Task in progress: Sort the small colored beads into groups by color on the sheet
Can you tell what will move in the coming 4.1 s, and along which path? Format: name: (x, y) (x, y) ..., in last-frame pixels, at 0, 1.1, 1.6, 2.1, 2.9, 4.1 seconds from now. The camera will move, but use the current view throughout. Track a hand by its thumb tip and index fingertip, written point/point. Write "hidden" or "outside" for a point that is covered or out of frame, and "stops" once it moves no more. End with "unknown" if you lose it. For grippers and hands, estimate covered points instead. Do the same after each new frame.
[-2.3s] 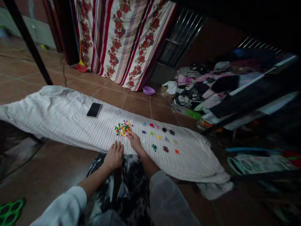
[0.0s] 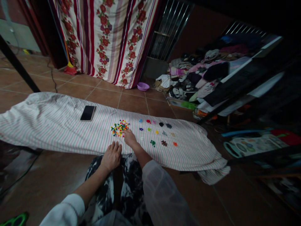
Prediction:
pink bead: hidden (127, 133) (135, 131) (155, 125) (155, 123) (154, 122)
right hand: (126, 135)/(122, 133) (128, 134)/(127, 133) (133, 131)/(132, 132) (156, 127)/(154, 125) (157, 125)/(155, 122) (155, 123)/(153, 122)

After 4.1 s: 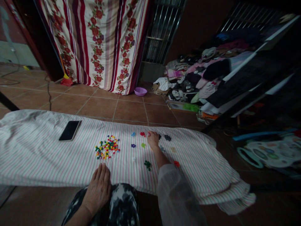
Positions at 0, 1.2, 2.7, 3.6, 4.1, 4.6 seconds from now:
pink bead: hidden (131, 132) (143, 133) (153, 134) (151, 135) hidden
right hand: (150, 135)/(147, 134) (131, 136)/(130, 133) (142, 135)/(143, 133) (154, 136)/(152, 133) (154, 139)/(150, 135) (156, 142)/(152, 138)

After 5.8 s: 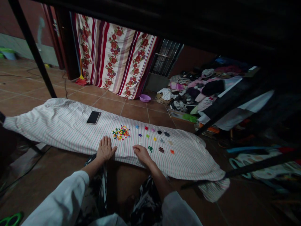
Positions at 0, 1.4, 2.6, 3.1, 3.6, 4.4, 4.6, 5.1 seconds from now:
red bead: hidden (130, 137) hidden (149, 130) (149, 130) hidden hidden hidden
left hand: (115, 147)/(109, 139) (117, 140)/(117, 133) stops
right hand: (135, 150)/(132, 148) (132, 138)/(130, 138) unknown

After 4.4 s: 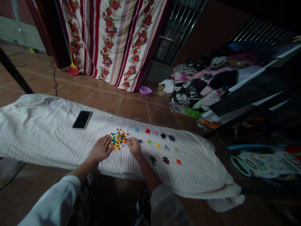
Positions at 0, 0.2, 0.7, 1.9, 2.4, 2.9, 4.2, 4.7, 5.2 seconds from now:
orange bead: hidden hidden hidden (126, 142) (127, 142) (137, 143) (177, 159) (177, 158) hidden
left hand: (112, 148)/(112, 139) (112, 148)/(112, 139) (111, 148)/(112, 140) (105, 148)/(107, 143) stops
right hand: (130, 143)/(127, 141) (129, 144)/(126, 142) (129, 144)/(126, 143) (129, 144)/(125, 144) (129, 144)/(126, 142) (139, 145)/(137, 143) (180, 161)/(177, 158) (179, 160)/(176, 157) (144, 147)/(141, 144)

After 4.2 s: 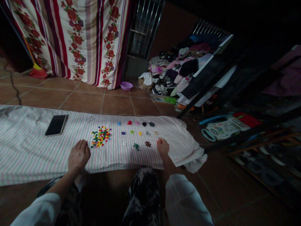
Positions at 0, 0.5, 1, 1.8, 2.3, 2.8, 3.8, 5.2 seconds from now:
light blue bead: hidden hidden hidden (111, 139) (119, 129) (122, 124) (121, 123) hidden
right hand: (160, 142)/(157, 140) (159, 141)/(157, 139) (127, 137)/(124, 135) (112, 141)/(110, 140) (119, 131)/(119, 130) (123, 124)/(122, 123) (123, 123)/(121, 122) (113, 135)/(112, 133)

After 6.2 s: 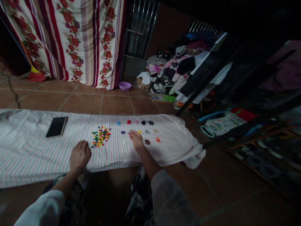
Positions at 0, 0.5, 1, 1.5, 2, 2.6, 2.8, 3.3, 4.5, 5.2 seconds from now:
gray bead: (129, 132) (140, 131) (148, 130) hidden hidden hidden hidden hidden hidden hidden
yellow bead: hidden hidden hidden hidden hidden hidden hidden (107, 137) (123, 132) (141, 132)

